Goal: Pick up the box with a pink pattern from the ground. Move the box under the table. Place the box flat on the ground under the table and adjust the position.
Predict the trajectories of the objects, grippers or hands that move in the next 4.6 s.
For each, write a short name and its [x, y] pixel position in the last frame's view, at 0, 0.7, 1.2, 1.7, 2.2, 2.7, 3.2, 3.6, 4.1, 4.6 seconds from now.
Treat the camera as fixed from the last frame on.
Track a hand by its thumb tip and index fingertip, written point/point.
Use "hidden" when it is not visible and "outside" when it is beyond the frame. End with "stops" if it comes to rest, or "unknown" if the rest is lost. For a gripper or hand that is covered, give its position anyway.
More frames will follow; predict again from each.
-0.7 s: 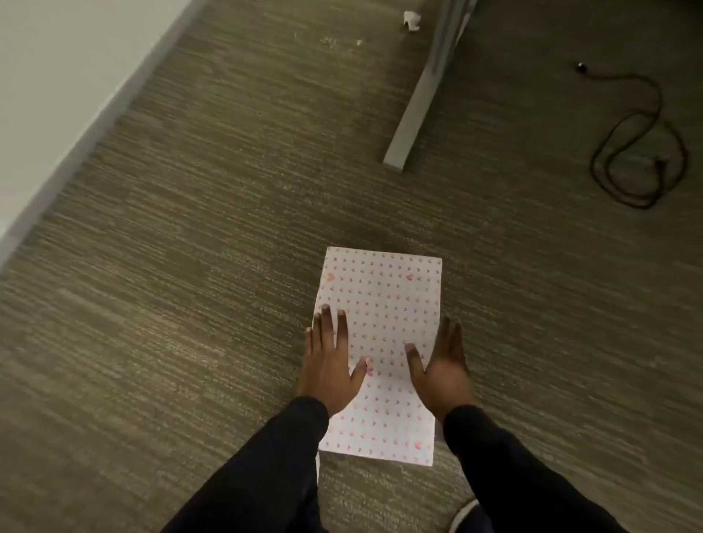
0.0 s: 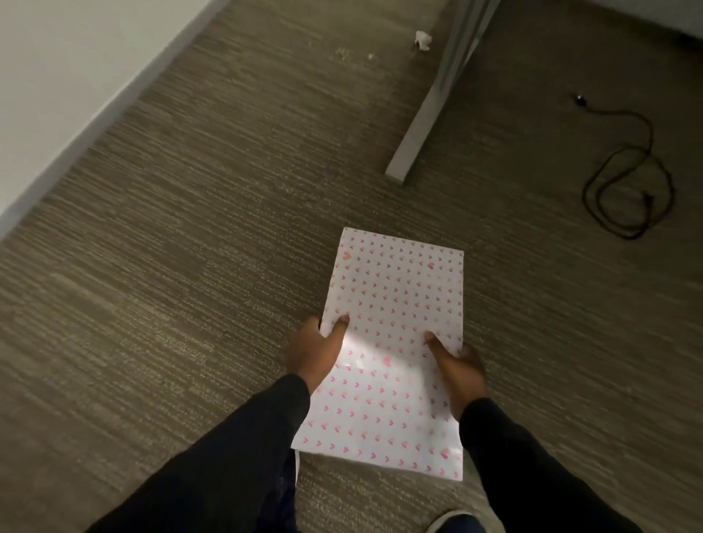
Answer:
white box with pink heart pattern: [387, 349] outside [563, 45] [459, 124] [496, 165] [519, 153] [520, 148] [516, 128] [506, 118] [498, 102]
left hand: [347, 311]/[342, 324] outside outside/[434, 44] [413, 111]/[399, 139] [472, 171]/[459, 168] [495, 159]/[478, 151] [516, 213]/[526, 166] [498, 182]/[515, 147] [466, 185]/[477, 161] [457, 167]/[458, 133]
right hand: [433, 329]/[445, 333] outside outside/[616, 68] [506, 76]/[521, 114] [526, 137]/[537, 151] [540, 131]/[555, 132] [537, 129]/[555, 123] [535, 123]/[548, 106] [521, 133]/[537, 110] [492, 152]/[496, 111]

